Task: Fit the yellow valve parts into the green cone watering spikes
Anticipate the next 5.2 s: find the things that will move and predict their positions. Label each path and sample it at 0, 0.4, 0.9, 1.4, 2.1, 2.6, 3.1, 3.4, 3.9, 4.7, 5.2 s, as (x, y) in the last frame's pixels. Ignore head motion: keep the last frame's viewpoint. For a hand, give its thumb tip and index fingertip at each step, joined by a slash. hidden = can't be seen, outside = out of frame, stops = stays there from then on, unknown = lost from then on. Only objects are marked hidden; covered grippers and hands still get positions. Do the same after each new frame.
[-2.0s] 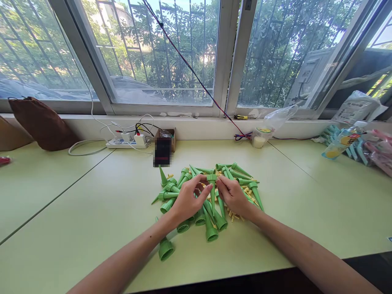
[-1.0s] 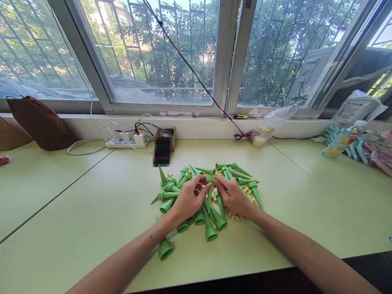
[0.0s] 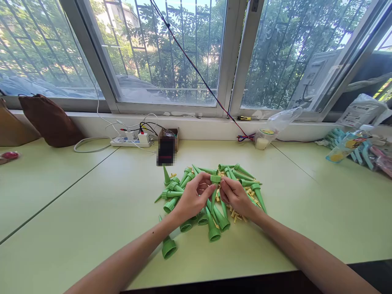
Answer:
green cone watering spike: (215, 185) (217, 185) (221, 186) (221, 184) (216, 191) (216, 193) (216, 193) (216, 194) (216, 194) (207, 188) (206, 187)
left hand: (216, 185)/(212, 184) (218, 187)/(214, 185) (218, 192)/(219, 187) (214, 188)/(220, 179) (212, 182)/(206, 203) (213, 183)/(204, 202) (214, 184)/(206, 202) (215, 186)/(205, 202) (218, 190)/(206, 201) (210, 179)/(200, 191) (209, 179)/(199, 191)
right hand: (220, 181)/(226, 194) (223, 179)/(226, 194) (221, 180)/(224, 193) (222, 178)/(224, 191) (219, 183)/(224, 195) (219, 184)/(226, 196) (219, 183)/(226, 195) (219, 183)/(227, 194) (219, 182)/(227, 194) (214, 188)/(207, 184) (213, 188)/(212, 194)

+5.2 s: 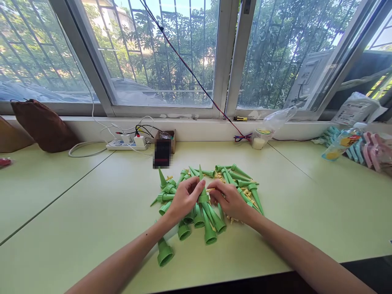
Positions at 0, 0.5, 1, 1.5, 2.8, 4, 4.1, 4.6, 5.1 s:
left hand: (206, 181)/(196, 194) (209, 186)/(204, 193) (211, 185)/(211, 183) (210, 187)/(210, 186) (210, 179)/(211, 183) (211, 188)/(208, 189) (210, 189)/(208, 189) (210, 190)/(211, 190) (211, 191)/(212, 189)
right hand: (210, 190)/(209, 196) (212, 187)/(217, 197) (213, 184)/(220, 195) (213, 185)/(219, 195) (209, 191)/(214, 198) (215, 184)/(224, 196) stops

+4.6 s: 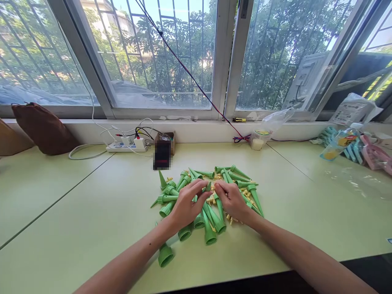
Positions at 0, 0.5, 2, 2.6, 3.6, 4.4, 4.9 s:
green cone watering spike: (207, 188) (207, 189) (201, 187) (200, 187) (200, 190) stops
left hand: (210, 192)/(211, 191) (211, 192)/(212, 190) (208, 187)/(209, 186) (204, 188)/(204, 188) (205, 186)/(204, 186) (205, 186)/(205, 189) (204, 186)/(205, 189)
right hand: (215, 184)/(224, 196) (214, 184)/(224, 196) (216, 183)/(213, 184) (214, 186)/(211, 187) (217, 189)/(212, 188) (217, 189)/(216, 191) (215, 189)/(214, 194)

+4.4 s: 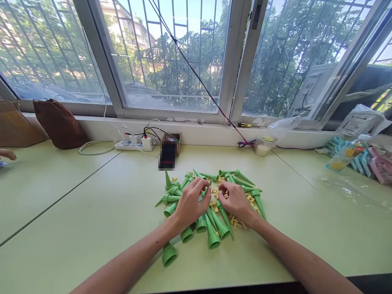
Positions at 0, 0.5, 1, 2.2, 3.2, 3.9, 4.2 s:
left hand: (209, 188)/(210, 191) (209, 188)/(209, 192) (209, 189)/(210, 192) (216, 196)/(216, 196) (214, 191)/(214, 195) (205, 183)/(204, 175) (207, 184)/(204, 174)

